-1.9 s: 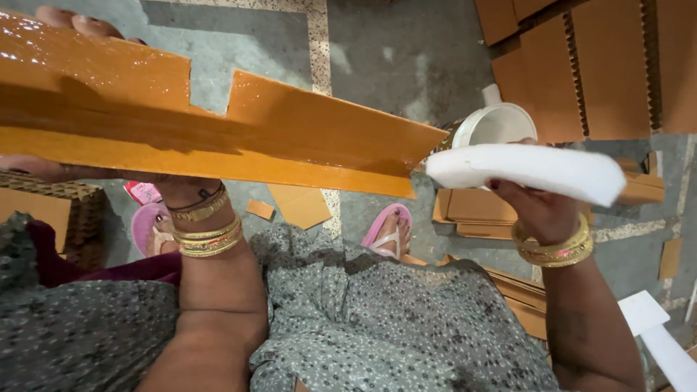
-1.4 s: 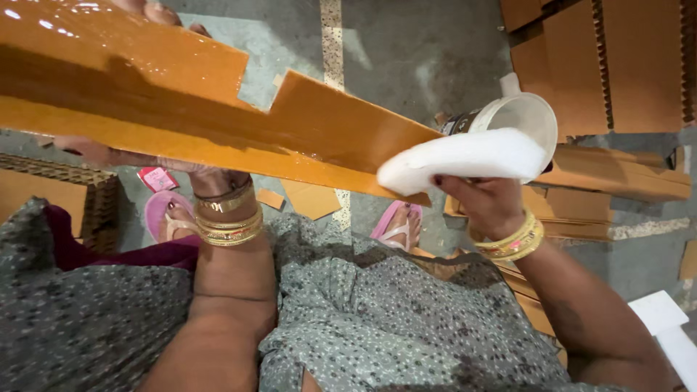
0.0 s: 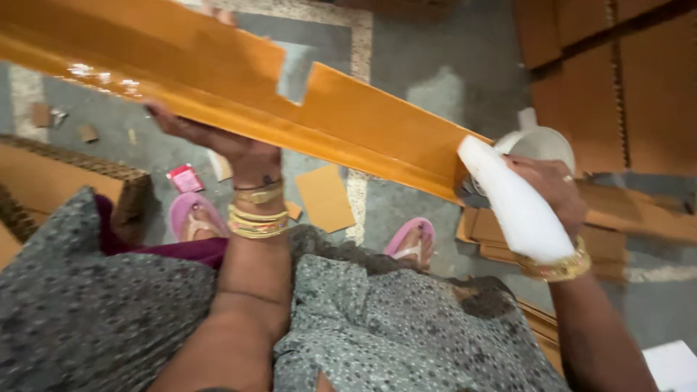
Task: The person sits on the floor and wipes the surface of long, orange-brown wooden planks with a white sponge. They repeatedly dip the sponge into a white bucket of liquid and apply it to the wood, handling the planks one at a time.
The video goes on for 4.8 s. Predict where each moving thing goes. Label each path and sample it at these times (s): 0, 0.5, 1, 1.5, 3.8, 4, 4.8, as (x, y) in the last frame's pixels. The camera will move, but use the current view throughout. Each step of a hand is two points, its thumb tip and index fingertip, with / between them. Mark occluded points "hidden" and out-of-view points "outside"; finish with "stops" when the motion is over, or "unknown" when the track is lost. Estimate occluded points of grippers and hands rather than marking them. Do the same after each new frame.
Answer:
white foam sponge: (514, 201) (459, 226) (426, 213) (465, 212) outside outside (630, 67)
notched orange-brown plank: (234, 93) (279, 98) (337, 90) (306, 92) (282, 52) stops
left hand: (146, 108)/(175, 25) (224, 128)/(258, 38) (300, 129)/(345, 52) (244, 99)/(274, 51) unknown
right hand: (495, 197)/(510, 168) (448, 219)/(456, 190) (422, 202)/(411, 172) (467, 199)/(454, 184) (658, 228)/(687, 213) (654, 229)/(681, 214) (630, 70)/(647, 60)

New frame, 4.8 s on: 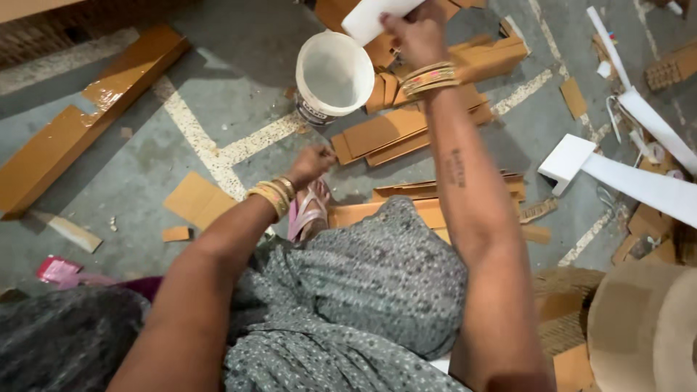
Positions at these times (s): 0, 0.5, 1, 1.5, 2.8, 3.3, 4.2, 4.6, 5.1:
white foam sponge: (379, 14) (357, 70) (402, 70) (374, 87) (407, 85) (406, 82) (403, 69) (287, 59) (222, 113)
notched orange-brown plank: (397, 127) (414, 125) (392, 141) (362, 157) (353, 156) (355, 156) (185, 81) (89, 99) (128, 114)
left hand: (335, 157)/(334, 158) (363, 170)/(360, 171) (349, 179)/(353, 173) (311, 195)/(302, 196) (310, 193)/(300, 164) (309, 192)/(297, 169) (118, 50)/(116, 53) (53, 41)/(57, 37) outside
right hand: (379, 16)/(388, 5) (350, 82)/(355, 73) (393, 87)/(397, 74) (370, 100)/(374, 86) (405, 92)/(404, 87) (405, 88)/(402, 87) (401, 76)/(398, 71) (292, 79)/(283, 60) (220, 135)/(209, 112)

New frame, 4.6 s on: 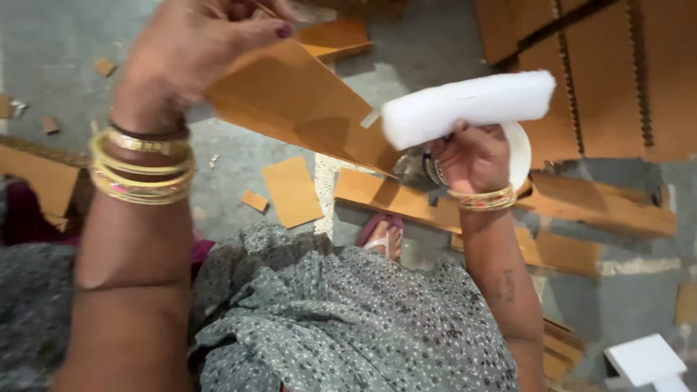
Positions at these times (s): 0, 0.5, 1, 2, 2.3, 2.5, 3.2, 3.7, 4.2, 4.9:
white foam sponge: (468, 106) (377, 132) (343, 138) (373, 119) (355, 102) (342, 84) (325, 82) (287, 23) (306, 67) (348, 98)
notched orange-brown plank: (310, 109) (304, 100) (280, 118) (295, 86) (292, 89) (300, 116) (276, 78) (302, 124) (263, 78) (274, 75)
left hand: (290, 27)/(294, 23) (225, 4)/(228, 10) (192, 51)/(215, 69) (224, 60)/(270, 56) (202, 57)/(278, 55) (197, 57)/(281, 48) (185, 46)/(279, 39) (189, 46)/(278, 38) (167, 45)/(263, 29) (175, 85)/(230, 25)
right hand: (462, 127)/(462, 104) (363, 150)/(366, 126) (325, 142)/(325, 127) (362, 131)/(357, 102) (340, 117)/(338, 86) (325, 108)/(322, 71) (300, 105)/(305, 70) (257, 73)/(258, 36) (286, 94)/(293, 66) (332, 112)/(341, 105)

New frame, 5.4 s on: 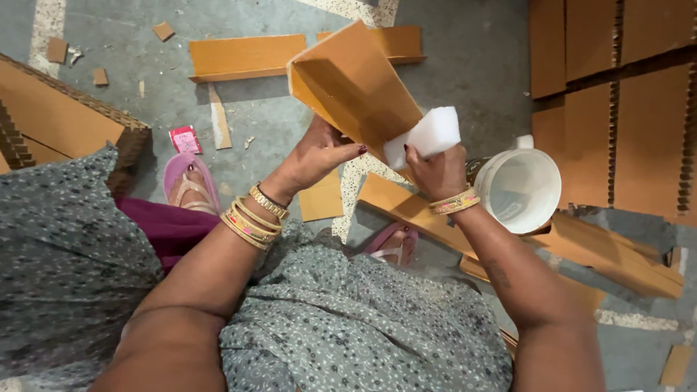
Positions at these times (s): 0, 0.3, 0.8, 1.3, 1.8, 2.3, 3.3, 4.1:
white foam sponge: (423, 136) (429, 139) (386, 136) (395, 134) (348, 82) (398, 143) (405, 138) (407, 137)
notched orange-brown plank: (362, 100) (361, 100) (340, 88) (315, 85) (308, 66) (313, 83) (321, 84) (309, 82)
left hand: (363, 147)/(365, 113) (362, 144)/(369, 126) (268, 59)/(297, 48) (232, 56)/(267, 38) (239, 60)/(273, 37) (224, 55)/(259, 35) (243, 61)/(273, 42) (214, 53)/(245, 34)
right hand: (407, 146)/(416, 141) (413, 148)/(421, 142) (366, 148)/(377, 133) (373, 146)/(385, 115) (330, 103)/(338, 80) (381, 156)/(388, 132) (387, 153)/(384, 123) (387, 155)/(388, 126)

